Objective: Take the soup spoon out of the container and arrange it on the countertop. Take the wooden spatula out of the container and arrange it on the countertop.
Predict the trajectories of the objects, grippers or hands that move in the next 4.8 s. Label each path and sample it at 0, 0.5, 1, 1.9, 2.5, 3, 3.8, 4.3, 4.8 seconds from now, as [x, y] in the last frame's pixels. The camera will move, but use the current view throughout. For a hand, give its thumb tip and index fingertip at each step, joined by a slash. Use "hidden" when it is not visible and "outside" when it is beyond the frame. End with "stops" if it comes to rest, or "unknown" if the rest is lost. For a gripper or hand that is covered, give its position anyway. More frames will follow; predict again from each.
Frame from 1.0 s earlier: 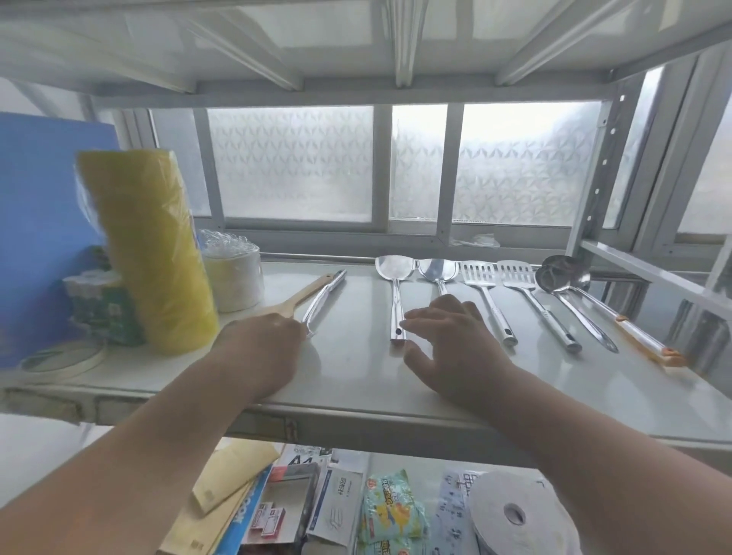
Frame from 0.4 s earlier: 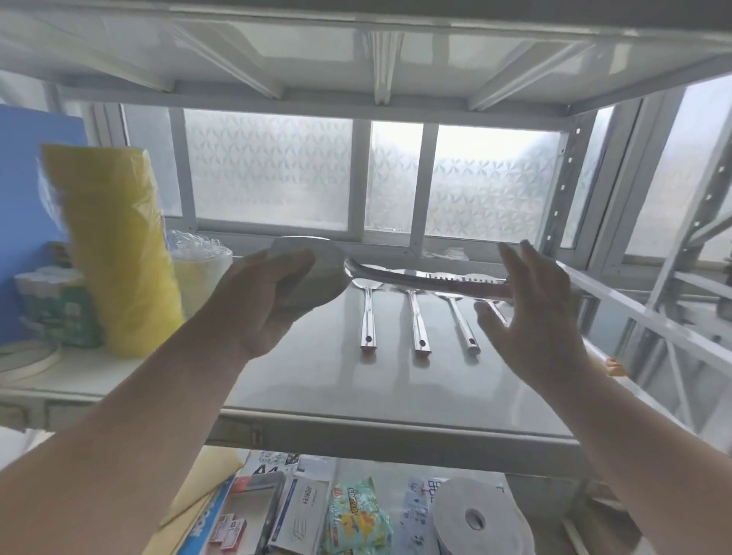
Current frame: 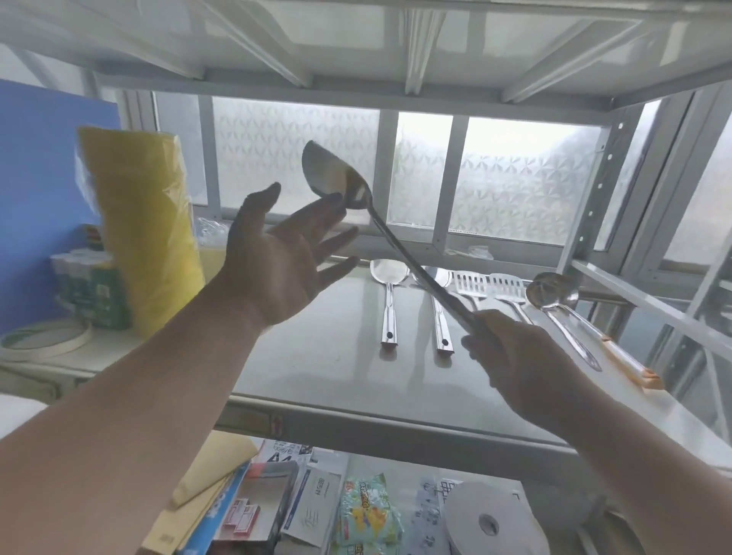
stainless steel spatula-shaped spoon: [391, 237] [329, 321] [329, 322] [340, 305] [340, 304] [340, 305] [342, 297] stops
wooden spatula: [254, 308] [254, 308] [254, 308] [254, 308] hidden hidden [283, 299] [220, 358] [254, 271]
left hand: [288, 195]/[337, 207] [337, 316]/[328, 320] [336, 320]/[324, 325] [346, 289]/[338, 300] [341, 289]/[339, 301] [340, 288]/[337, 299] [278, 318]/[274, 329] [188, 445]/[214, 384] [182, 245]/[175, 239]
right hand: [469, 340]/[474, 344] [319, 366]/[323, 365] [309, 380]/[307, 371] [331, 343]/[327, 356] [336, 340]/[328, 350] [336, 339]/[331, 349] [332, 341]/[343, 352] [332, 344]/[330, 335] [374, 337]/[390, 277]

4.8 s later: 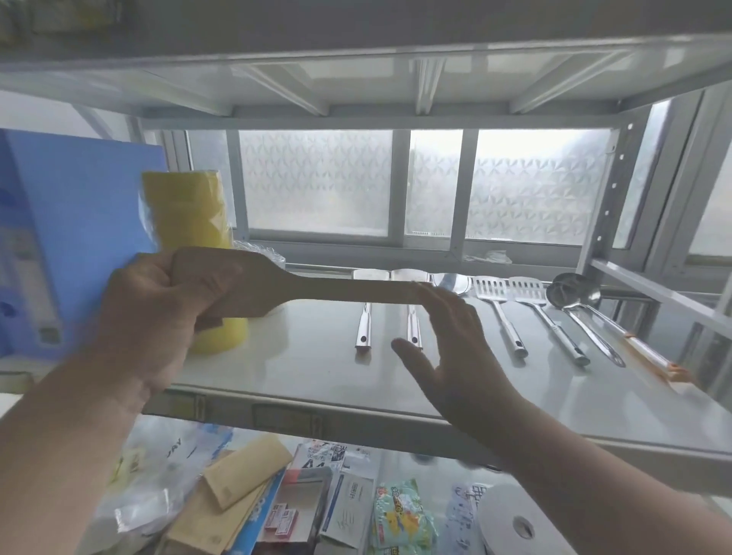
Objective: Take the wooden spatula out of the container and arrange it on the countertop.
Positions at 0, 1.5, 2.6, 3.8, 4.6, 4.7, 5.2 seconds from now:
wooden spatula: [292, 286] [308, 346] [322, 314] stops
left hand: [234, 267]/[227, 262] [312, 317]/[304, 333] [321, 306]/[328, 303] [327, 307]/[331, 318] [324, 308]/[329, 304] stops
right hand: [401, 340]/[412, 285] [301, 397]/[308, 409] [290, 351]/[313, 317] [297, 351]/[316, 328] [291, 355]/[306, 339] [292, 354]/[306, 341] [294, 352]/[304, 345]

